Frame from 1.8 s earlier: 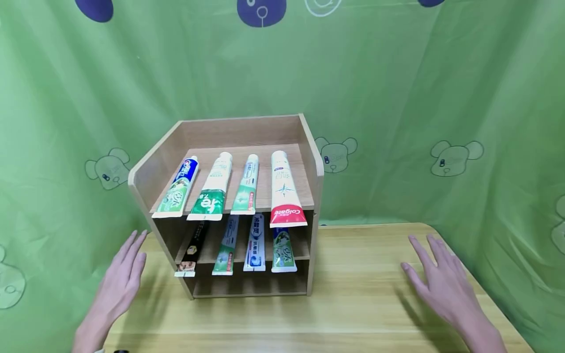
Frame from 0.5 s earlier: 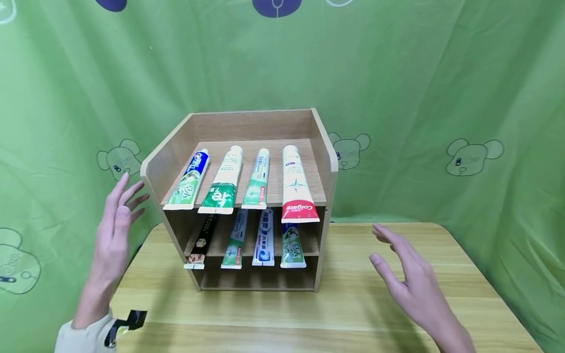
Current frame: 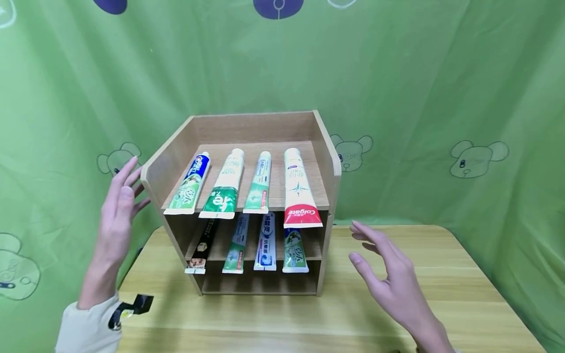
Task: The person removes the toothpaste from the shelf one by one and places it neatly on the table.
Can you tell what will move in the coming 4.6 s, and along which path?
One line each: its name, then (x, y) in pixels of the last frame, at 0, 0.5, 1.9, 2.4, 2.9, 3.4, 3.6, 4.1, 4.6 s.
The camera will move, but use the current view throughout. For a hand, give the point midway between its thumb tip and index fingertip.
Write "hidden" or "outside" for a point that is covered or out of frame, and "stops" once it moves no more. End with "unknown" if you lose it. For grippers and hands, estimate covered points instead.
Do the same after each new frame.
white and red Colgate toothpaste tube: (298, 189) (298, 189) (297, 189) (299, 192) (300, 192) (298, 200) (299, 203) (316, 205) (355, 198)
left hand: (149, 171) (157, 161) (171, 155) stops
right hand: (366, 239) (347, 230) (319, 204) (323, 211) (322, 220) (320, 230) (322, 234) (341, 243) (380, 235)

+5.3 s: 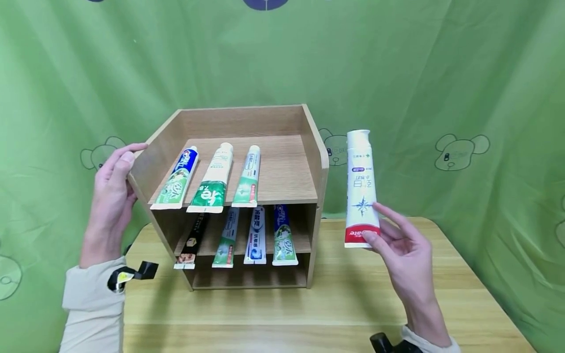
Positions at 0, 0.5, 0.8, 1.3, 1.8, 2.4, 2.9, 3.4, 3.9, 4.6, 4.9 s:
white and red Colgate toothpaste tube: (361, 189) (359, 193) (356, 193) (355, 206) (355, 214) (349, 224) (345, 231) (342, 237) (340, 241) stops
right hand: (384, 219) (381, 217) (377, 218) (376, 226) (374, 229) (368, 237) (366, 242) (364, 247) (361, 249) (361, 255) (360, 256)

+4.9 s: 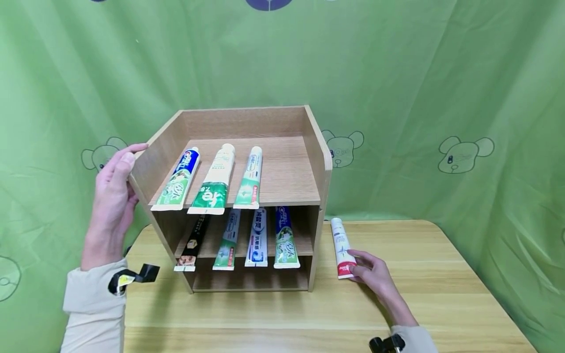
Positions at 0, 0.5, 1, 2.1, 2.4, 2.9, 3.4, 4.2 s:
right hand: (362, 258) (363, 261) (365, 262) (368, 255) (369, 249) (368, 241) (371, 236) (351, 239)

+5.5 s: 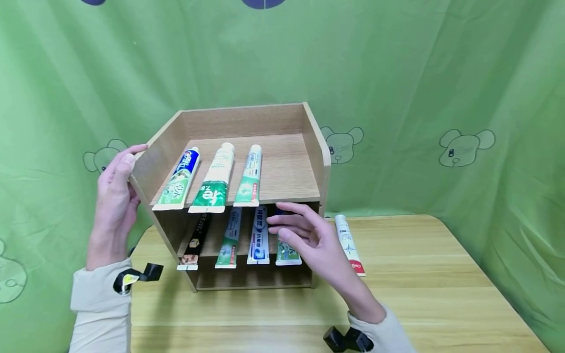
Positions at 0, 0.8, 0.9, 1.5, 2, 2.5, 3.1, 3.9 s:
slim pale green toothpaste tube: (251, 176) (251, 176) (251, 176) (251, 176) (251, 177) (250, 177) (252, 190) (274, 198)
right hand: (293, 217) (267, 202) (264, 201) (259, 194) (260, 198) (264, 208) (265, 214) (290, 226)

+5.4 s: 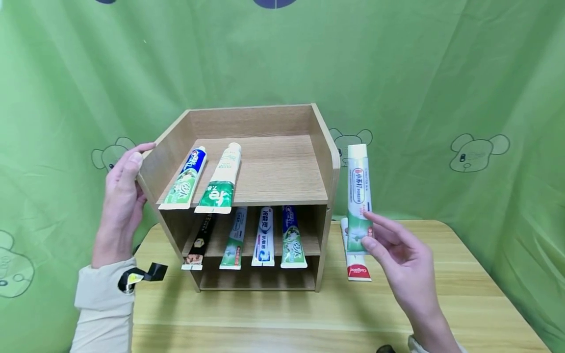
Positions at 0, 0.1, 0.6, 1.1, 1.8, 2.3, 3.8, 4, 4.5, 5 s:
slim pale green toothpaste tube: (359, 199) (363, 199) (376, 204) (384, 208) (388, 214) (384, 220) (376, 240) stops
right hand: (378, 227) (382, 226) (392, 226) (401, 226) (404, 229) (402, 232) (394, 245) (393, 246) (390, 250) (392, 254)

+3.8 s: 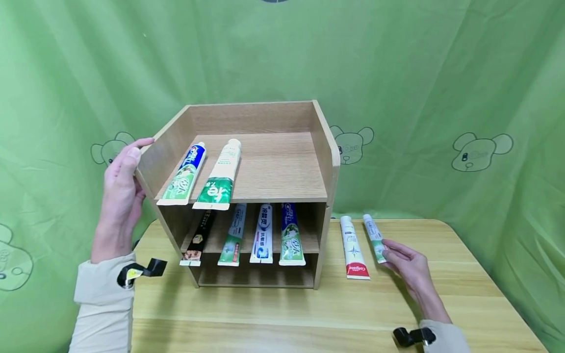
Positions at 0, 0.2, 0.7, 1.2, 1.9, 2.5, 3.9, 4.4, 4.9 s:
right hand: (393, 244) (393, 245) (390, 249) (391, 253) (393, 254) (394, 247) (404, 230) (405, 228) (399, 232)

